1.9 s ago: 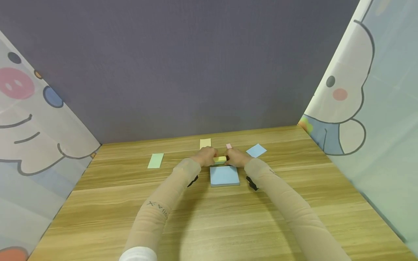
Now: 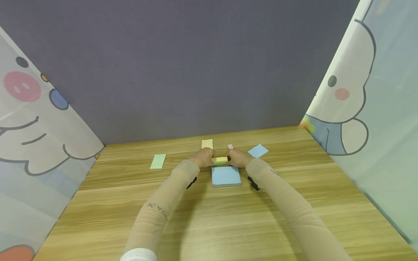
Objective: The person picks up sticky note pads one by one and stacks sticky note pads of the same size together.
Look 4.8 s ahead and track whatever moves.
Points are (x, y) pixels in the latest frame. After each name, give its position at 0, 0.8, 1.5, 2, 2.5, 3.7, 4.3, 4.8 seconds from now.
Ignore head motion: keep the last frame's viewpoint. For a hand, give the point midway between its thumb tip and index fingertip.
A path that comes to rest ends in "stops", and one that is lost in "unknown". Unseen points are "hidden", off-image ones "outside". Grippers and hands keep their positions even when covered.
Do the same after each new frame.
right hand: (227, 167) (227, 167) (227, 167) (226, 167) (226, 167) (227, 167) (229, 160) (233, 155)

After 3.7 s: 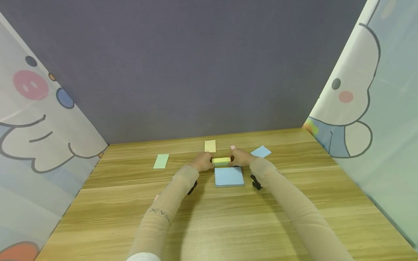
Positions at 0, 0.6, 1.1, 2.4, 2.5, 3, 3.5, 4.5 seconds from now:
right hand: (230, 168) (232, 160) (237, 156) (236, 159) (236, 159) (237, 158) stops

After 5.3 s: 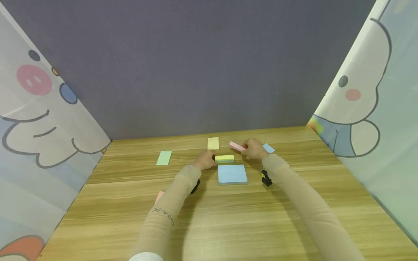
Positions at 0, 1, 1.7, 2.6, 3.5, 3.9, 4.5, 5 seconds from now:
narrow pink sticky note pad: (238, 146) (234, 146) (228, 148) (225, 152) stops
right hand: (243, 153) (239, 151) (233, 153) (231, 155) stops

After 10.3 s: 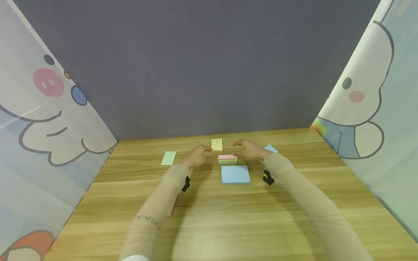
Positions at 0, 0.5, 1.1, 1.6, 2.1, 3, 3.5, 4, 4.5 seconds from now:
wide pink sticky note pad: (172, 207) (172, 207) (172, 207) (171, 199) (174, 194) (189, 179) (189, 181) (190, 181) (193, 180)
left hand: (211, 157) (194, 157) (175, 193) (165, 207) (170, 202) (188, 186) stops
right hand: (233, 151) (232, 153) (230, 167) (228, 169) (225, 171) (220, 174) (207, 181) (195, 194) (197, 193)

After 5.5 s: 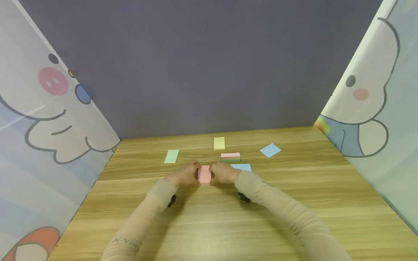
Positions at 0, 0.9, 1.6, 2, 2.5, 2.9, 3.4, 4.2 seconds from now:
right hand: (210, 184) (213, 182) (213, 182) (213, 182) (210, 177) (210, 173) (222, 155) (260, 148)

